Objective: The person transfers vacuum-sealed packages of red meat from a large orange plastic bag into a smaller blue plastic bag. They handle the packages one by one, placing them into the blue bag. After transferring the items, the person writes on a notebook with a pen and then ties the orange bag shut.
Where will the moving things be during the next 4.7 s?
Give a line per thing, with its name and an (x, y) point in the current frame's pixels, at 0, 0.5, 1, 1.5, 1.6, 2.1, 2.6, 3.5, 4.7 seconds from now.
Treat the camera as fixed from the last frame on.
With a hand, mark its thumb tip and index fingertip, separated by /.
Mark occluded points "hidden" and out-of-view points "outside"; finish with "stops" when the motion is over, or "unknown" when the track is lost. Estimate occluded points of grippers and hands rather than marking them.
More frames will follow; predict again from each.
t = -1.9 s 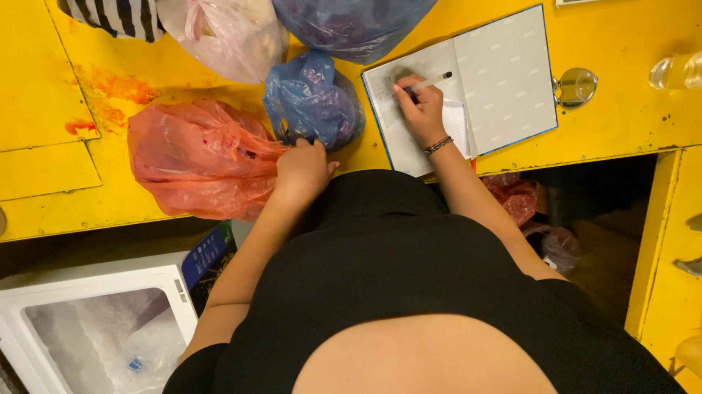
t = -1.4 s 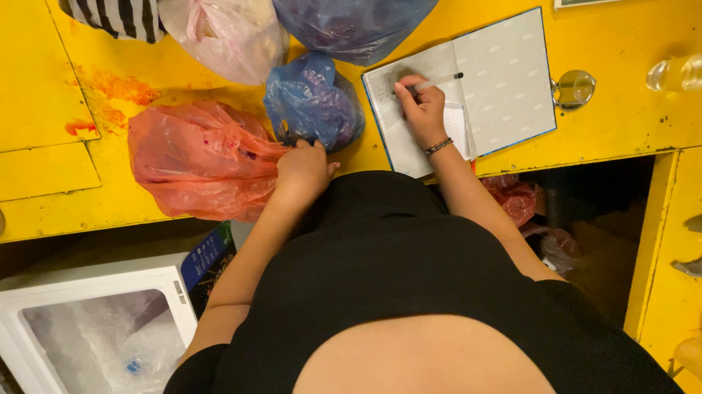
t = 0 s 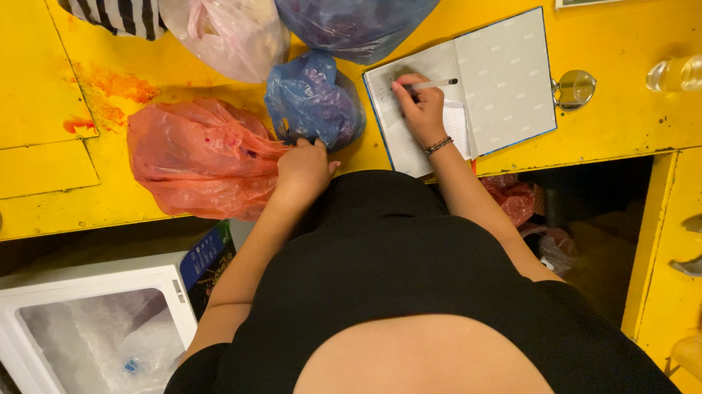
clear pen with black cap: (430, 84) (431, 83) (430, 84) (439, 77) (439, 77) (441, 76) (433, 84) (437, 82) (362, 102)
right hand: (394, 86)/(396, 88) (397, 86)/(398, 87) (394, 87)/(396, 87) (400, 83)/(401, 82) (400, 82)/(401, 81) (403, 81)/(403, 79) (399, 82)/(396, 79) (403, 80)/(399, 82) (364, 131)/(383, 135)

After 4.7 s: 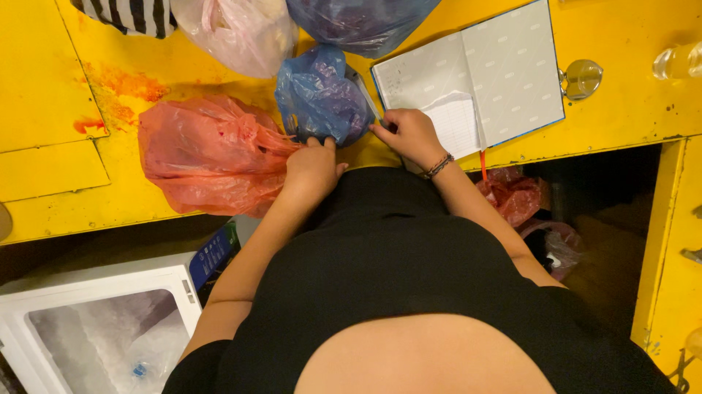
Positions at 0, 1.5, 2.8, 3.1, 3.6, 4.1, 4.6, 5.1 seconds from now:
small blue plastic bag: (322, 95) (322, 95) (359, 76) (386, 69) (392, 76) (381, 111) (381, 107) (379, 113)
orange plastic bag: (213, 154) (213, 154) (258, 137) (264, 131) (260, 132) (249, 143) (268, 129) (265, 137)
left hand: (346, 167)/(327, 147) (346, 170)/(327, 149) (349, 194)/(327, 155) (347, 194)/(323, 163) (350, 188)/(333, 161) (286, 163)/(262, 133) (315, 179)/(316, 166) (271, 151)/(254, 141)
right hand: (372, 129)/(389, 133) (375, 127)/(386, 120) (367, 125)/(351, 74) (414, 60)/(410, 58) (429, 50)/(432, 47) (423, 56)/(424, 63) (425, 53)/(417, 60) (424, 66)/(431, 35)

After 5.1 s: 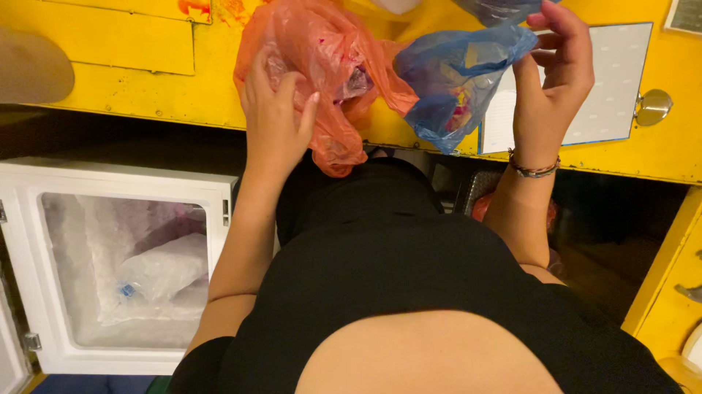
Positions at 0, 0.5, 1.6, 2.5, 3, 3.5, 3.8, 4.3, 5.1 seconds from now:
small blue plastic bag: (457, 83) (473, 75) (449, 57) (443, 55) (447, 76) (469, 86) stops
orange plastic bag: (318, 79) (317, 70) (317, 70) (317, 70) (317, 70) (317, 70) (318, 69) (306, 70) (304, 71)
plastic-wrapped purple-red package: hidden hidden (423, 76) (433, 73) (441, 65) (443, 61) (428, 61) (397, 75) (320, 88)
left hand: (315, 97)/(299, 81) (445, 114)/(459, 77) (415, 115)/(415, 47) (412, 112)/(401, 44) (407, 109)/(395, 51) (416, 137)/(414, 103) (381, 143)/(372, 114) (354, 127)/(336, 126) (322, 103)/(308, 112)
right hand: (517, 47)/(538, 16) (489, 95)/(492, 87) (422, 94)/(437, 68) (448, 74)/(452, 63) (469, 68)/(472, 52) (474, 67)/(478, 51) (460, 68)/(464, 52) (429, 79)/(429, 60) (343, 102)/(337, 85)

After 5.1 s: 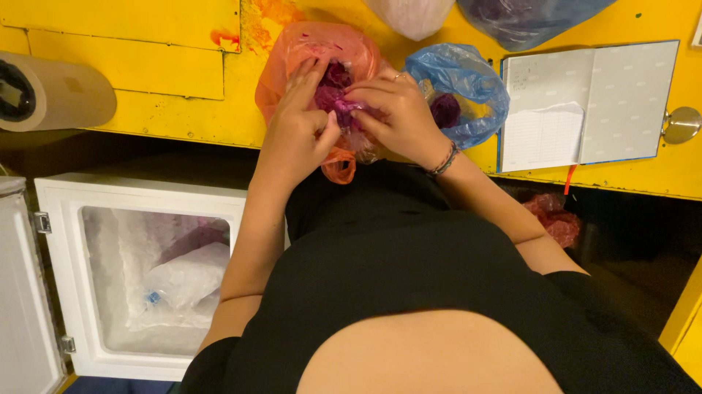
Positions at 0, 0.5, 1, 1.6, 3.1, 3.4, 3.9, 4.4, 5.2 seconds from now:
orange plastic bag: (318, 88) (319, 91) (325, 91) (336, 93) (333, 98) (333, 99) (334, 98) (331, 96) (325, 92)
plastic-wrapped purple-red package: (335, 103) (335, 96) (360, 94) (360, 94) hidden hidden hidden hidden hidden
plastic-wrapped purple-red package: (444, 109) (444, 109) (445, 113) (446, 116) (444, 115) (445, 119) (441, 126) (440, 136) (440, 100)
left hand: (335, 117)/(322, 125) (337, 116)/(323, 122) (351, 114)/(340, 111) (360, 118)/(357, 106) (360, 120)/(361, 104) (361, 122)/(361, 105) (360, 121)/(359, 105) (359, 123)/(360, 108) (403, 156)/(411, 131)
right hand: (356, 116)/(350, 100) (351, 109)/(343, 87) (399, 100)/(395, 79) (448, 132)/(444, 123) (437, 126)/(443, 109) (443, 126)/(439, 118) (437, 137)/(436, 130) (439, 137)/(435, 123) (430, 108)/(433, 89)

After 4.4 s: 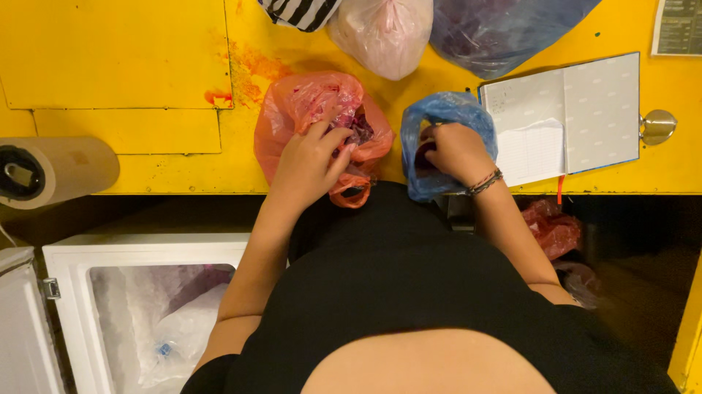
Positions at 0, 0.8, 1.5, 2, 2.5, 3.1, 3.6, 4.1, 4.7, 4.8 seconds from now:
small blue plastic bag: (444, 137) (421, 112) (419, 134) stops
plastic-wrapped purple-red package: (426, 153) (411, 125) (419, 110) (423, 92) (384, 104) (329, 148) (357, 129) stops
left hand: (348, 150)/(347, 136) (393, 176)/(397, 152) (389, 177)/(392, 155) (388, 187)/(387, 173) (358, 167)/(348, 166) (326, 168)/(315, 175) (316, 160)/(304, 167) (304, 153)/(295, 163) (365, 165)/(351, 164) (383, 171)/(375, 164)
right hand: (428, 153)/(423, 141) (412, 129)/(412, 112) (438, 102)/(441, 87) (451, 86)/(456, 68) (413, 106)/(416, 89) (335, 141)/(334, 127) (355, 160)/(337, 130) (403, 120)/(389, 99) (448, 107)/(444, 91) (454, 111)/(454, 91)

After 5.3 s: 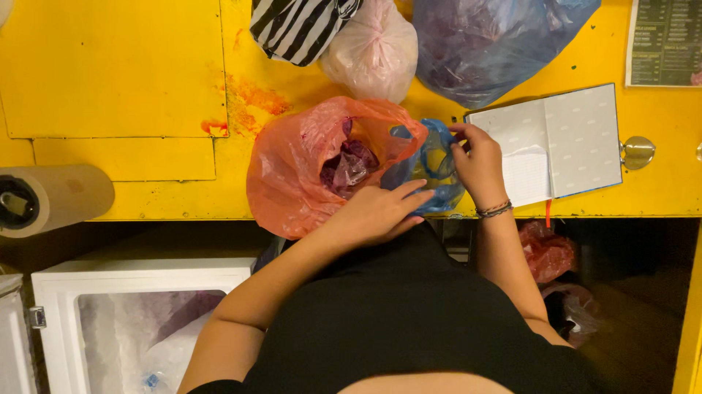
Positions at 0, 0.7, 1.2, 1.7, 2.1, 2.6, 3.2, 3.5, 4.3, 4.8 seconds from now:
small blue plastic bag: (431, 167) (452, 112) (447, 123) (402, 139) (423, 116) (372, 138) (395, 166) (403, 179) (377, 161) (394, 122)
left hand: (419, 223)/(427, 195) (406, 189)/(401, 144) (376, 178)/(383, 140) (381, 191)/(374, 126) (395, 202)/(396, 139) (365, 169)/(349, 123) (364, 186)/(372, 159) (377, 208)/(385, 190) (358, 176)/(352, 158) (376, 185)/(369, 134)
right hand: (453, 144)/(451, 127) (497, 115)/(498, 104) (506, 113)/(505, 104) (409, 190)/(414, 115) (430, 133)/(432, 116) (378, 174)/(366, 160) (409, 165)/(409, 135) (412, 179)/(404, 132) (391, 198)/(373, 165) (413, 115)/(422, 106)

